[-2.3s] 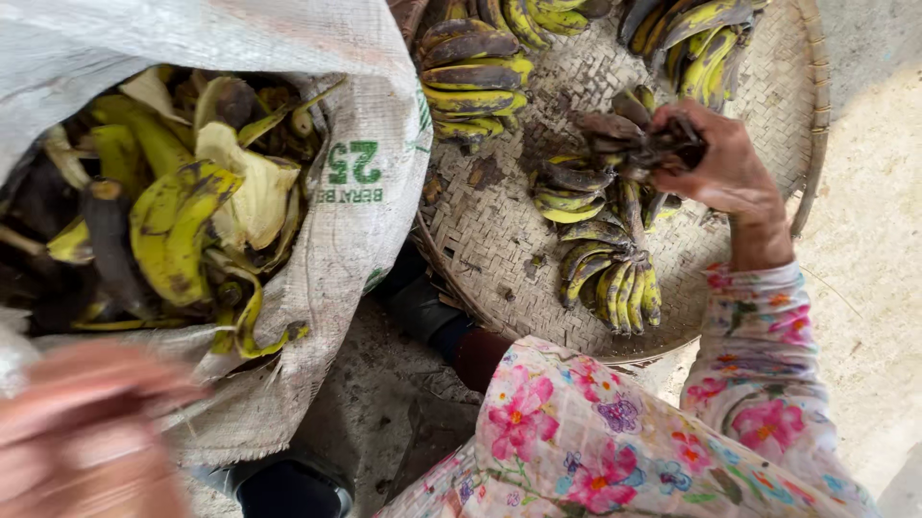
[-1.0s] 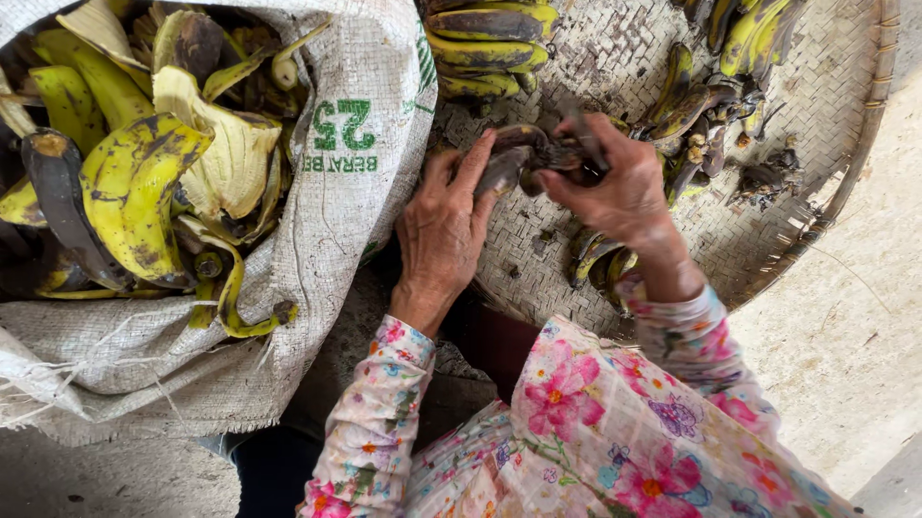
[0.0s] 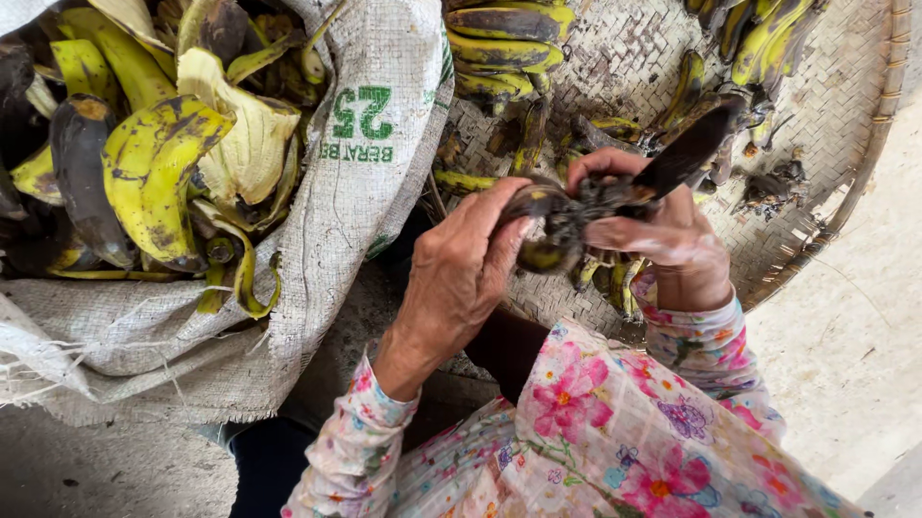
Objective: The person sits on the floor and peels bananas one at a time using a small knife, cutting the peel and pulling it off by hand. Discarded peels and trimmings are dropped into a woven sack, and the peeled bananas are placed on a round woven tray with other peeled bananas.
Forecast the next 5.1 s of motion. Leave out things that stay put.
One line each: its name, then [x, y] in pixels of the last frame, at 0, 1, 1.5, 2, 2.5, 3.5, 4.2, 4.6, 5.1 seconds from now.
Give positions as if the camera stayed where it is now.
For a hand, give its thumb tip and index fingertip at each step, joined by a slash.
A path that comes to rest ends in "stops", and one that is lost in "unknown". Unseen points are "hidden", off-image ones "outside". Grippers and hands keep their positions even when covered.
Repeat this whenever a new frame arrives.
dark-bladed knife: [677, 155] [701, 115] [614, 181] outside [282, 172] [348, 136] [229, 194] [286, 108] [302, 121]
dark banana bunch with stalk: [579, 216] [608, 149] [586, 155] [412, 108] outside stops
small yellow-brown banana: [516, 209] [516, 203] [538, 225] [203, 267] [269, 252] [151, 261] [216, 225] [246, 212] [243, 209]
left hand: [516, 230]/[514, 188] [534, 220]/[515, 187] [542, 242]/[548, 240] [242, 285]/[180, 256] [311, 262]/[279, 280] [140, 250]/[141, 225] [270, 236]/[180, 189] [271, 231]/[174, 186] [281, 225]/[204, 179]
right hand: [595, 231]/[571, 179] [604, 153]/[614, 120] [580, 152]/[616, 117] [387, 153]/outside [343, 229]/[305, 145] [405, 186]/[391, 171] [254, 217]/[207, 169] [284, 193]/[262, 159] [280, 192]/[262, 161]

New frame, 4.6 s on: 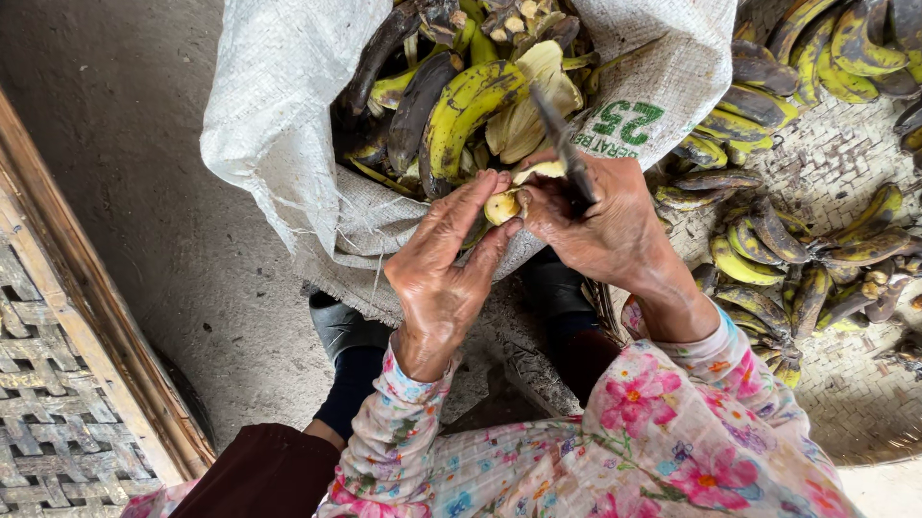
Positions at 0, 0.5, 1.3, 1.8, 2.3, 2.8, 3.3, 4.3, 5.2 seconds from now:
dark-bladed knife: [562, 144] [570, 156] [642, 108] [671, 104] [695, 117] [515, 178] [605, 134] [483, 138] [432, 211]
small yellow-brown banana: [503, 204] [500, 201] [471, 182] [478, 183] [470, 185] [426, 184] [458, 204] [442, 183] [396, 158]
left hand: [513, 224]/[489, 172] [518, 222]/[500, 173] [454, 192]/[448, 155] [510, 216]/[476, 149] [481, 202]/[468, 162] [444, 207]/[418, 162] [467, 221]/[453, 166] [514, 173]/[491, 133] [315, 113]/[355, 88]
right hand: [525, 200]/[526, 172] [525, 198]/[525, 173] [566, 167]/[552, 154] [577, 188]/[558, 170] [583, 213]/[571, 204] [524, 183]/[508, 132] [521, 216]/[517, 181] [518, 215]/[505, 151] [535, 252]/[514, 226]

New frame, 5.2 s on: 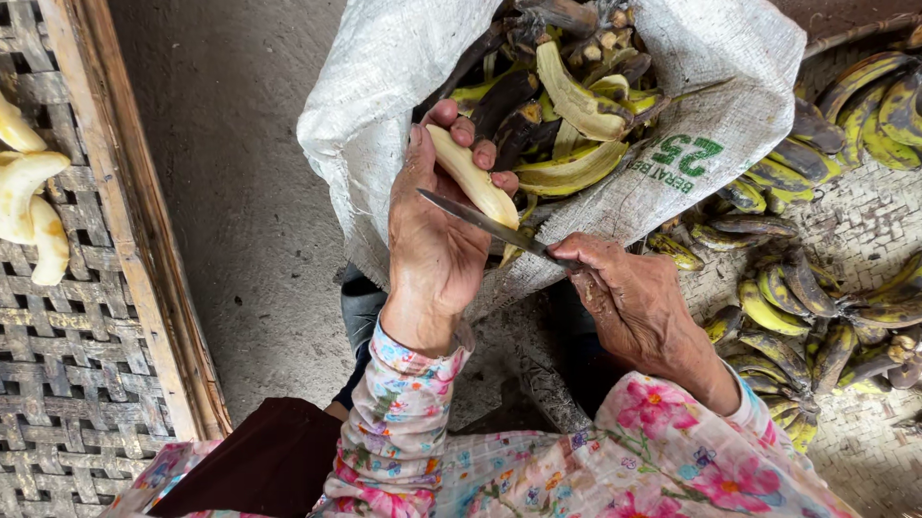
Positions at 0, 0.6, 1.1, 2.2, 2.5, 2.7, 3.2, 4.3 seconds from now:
dark-bladed knife: [490, 226] [468, 224] [463, 176] [707, 228] [820, 214] [654, 127] [596, 223] [574, 145]
small yellow-brown banana: [473, 177] [509, 218] [515, 222] hidden hidden hidden hidden hidden
small yellow spotted banana: [674, 250] [674, 250] [674, 250] [682, 250] [685, 292] [618, 244] [524, 185] [431, 185]
left hand: [414, 131]/[450, 115] [458, 164]/[500, 160] [455, 183]/[498, 180] unknown
right hand: [576, 275]/[562, 249] [559, 265]/[548, 251] [564, 250]/[554, 230] [675, 245]/[706, 233] [731, 287]/[717, 264] [703, 254]/[650, 227] [618, 251]/[594, 179] [617, 232]/[588, 200]

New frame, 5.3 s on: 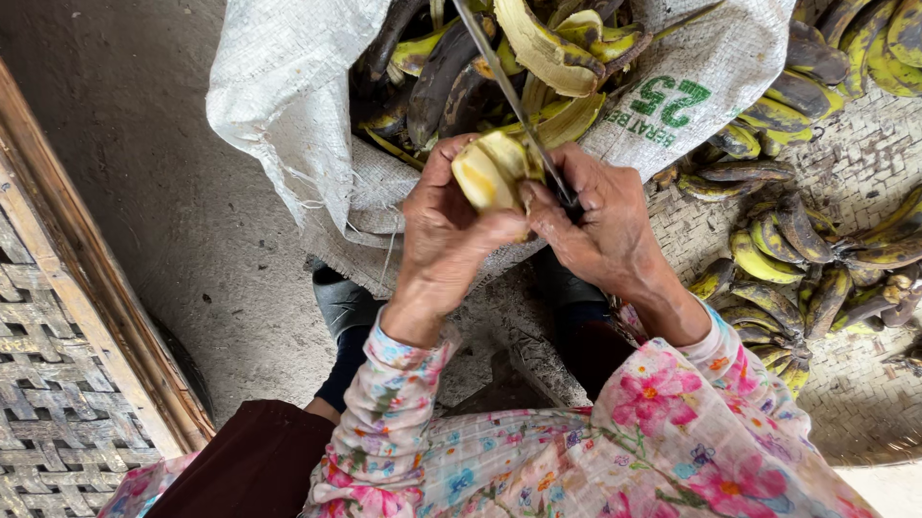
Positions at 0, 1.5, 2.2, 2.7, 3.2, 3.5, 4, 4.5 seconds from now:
dark-bladed knife: [511, 101] [429, 179] [442, 144] [793, 126] [763, 171] outside [555, 127] [545, 81]
small yellow spotted banana: [490, 173] [463, 188] [468, 182] hidden hidden hidden hidden hidden
small mottled yellow banana: [716, 187] [716, 187] [716, 187] [721, 216] [728, 249] [732, 271] [566, 143] [541, 173]
left hand: [505, 198]/[488, 140] [391, 146]/[436, 125] [386, 140]/[439, 100] unknown
right hand: [524, 204]/[542, 180] [525, 241]/[515, 201] [520, 232]/[494, 198] [699, 156]/[717, 140] [736, 132]/[803, 98] [847, 279]/[853, 213] [637, 215]/[650, 104] [608, 183]/[575, 136]

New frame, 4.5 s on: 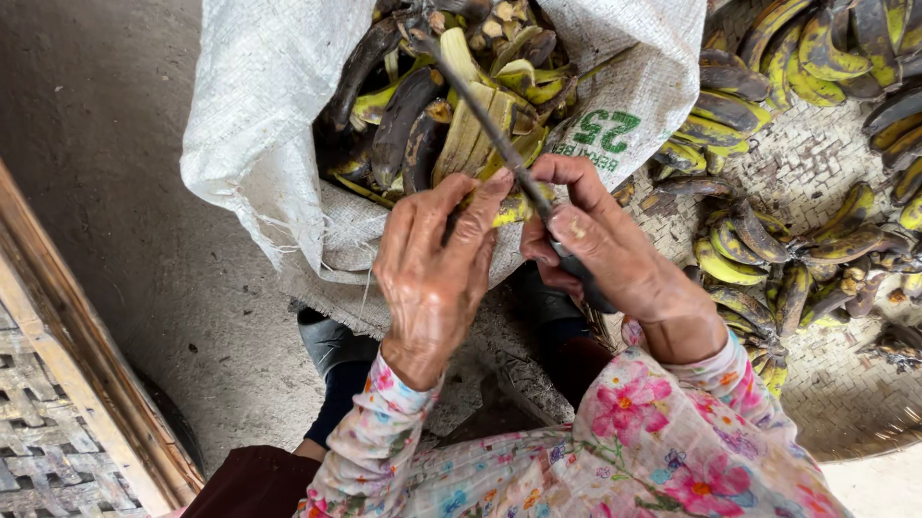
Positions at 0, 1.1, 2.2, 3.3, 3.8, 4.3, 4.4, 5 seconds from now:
dark-bladed knife: [497, 137] [456, 194] [473, 158] [371, 210] [362, 199] [472, 199] [493, 190] [681, 147]
small mottled yellow banana: [511, 206] [429, 203] [341, 217] [392, 239] [433, 241] [529, 233] [526, 232] hidden
left hand: [483, 227]/[498, 177] [432, 222]/[414, 158] [275, 195]/[298, 137] [347, 201]/[383, 180] [445, 225]/[420, 196] [497, 201]/[502, 176] [478, 187]/[498, 163] [277, 226]/[267, 175]
right hand: [557, 217]/[530, 178] [483, 221]/[484, 198] [498, 256]/[482, 171] [471, 263]/[454, 221] [475, 277]/[469, 227] [526, 270]/[532, 230] [535, 268]/[547, 234] [670, 152]/[703, 110]

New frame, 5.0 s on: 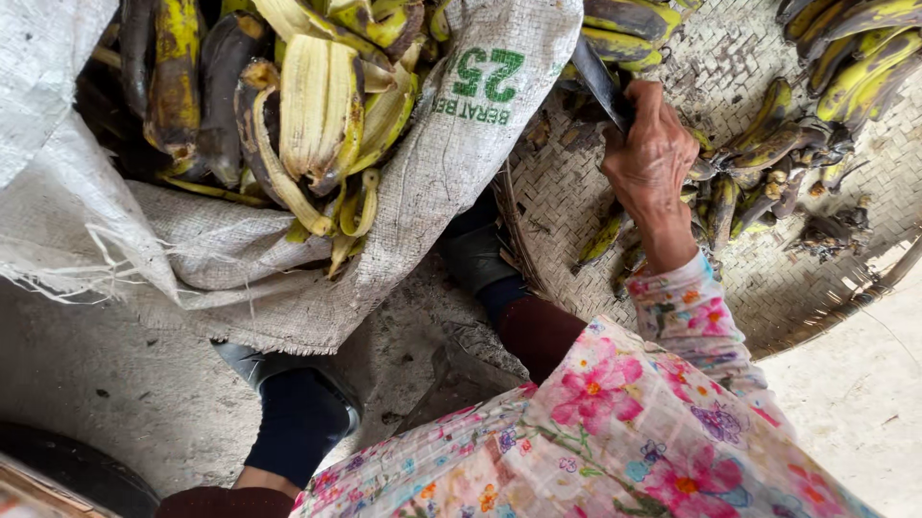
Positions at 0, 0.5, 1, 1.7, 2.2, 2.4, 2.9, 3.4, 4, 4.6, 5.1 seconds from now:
dark-bladed knife: [598, 79] [588, 77] [595, 71] [363, 102] [353, 118] [379, 99] [400, 52] [386, 30] [364, 54] [342, 154] [351, 16]
small blackened banana: hidden hidden hidden [420, 130] [399, 147] [351, 138] [386, 184] [401, 185] [329, 188] [259, 164] [345, 190]
left hand: [121, 265]/[70, 210] [125, 258]/[69, 212] [225, 141]/[165, 65] [369, 169]/[337, 77] [362, 156]/[327, 85] [296, 154]/[244, 110] [346, 199]/[308, 196] [364, 208]/[327, 181] [309, 192]/[302, 175] [123, 170]/[104, 116] [195, 196]/[206, 101]
right hand: [588, 86]/[615, 33] [574, 54]/outside [564, 46]/outside [471, 165]/[440, 58] [438, 203]/[421, 83] [448, 205]/[410, 129] [467, 183]/[410, 100] [459, 168]/[435, 115] [440, 184]/[422, 159] [312, 193]/[286, 121] [342, 169]/[341, 152]

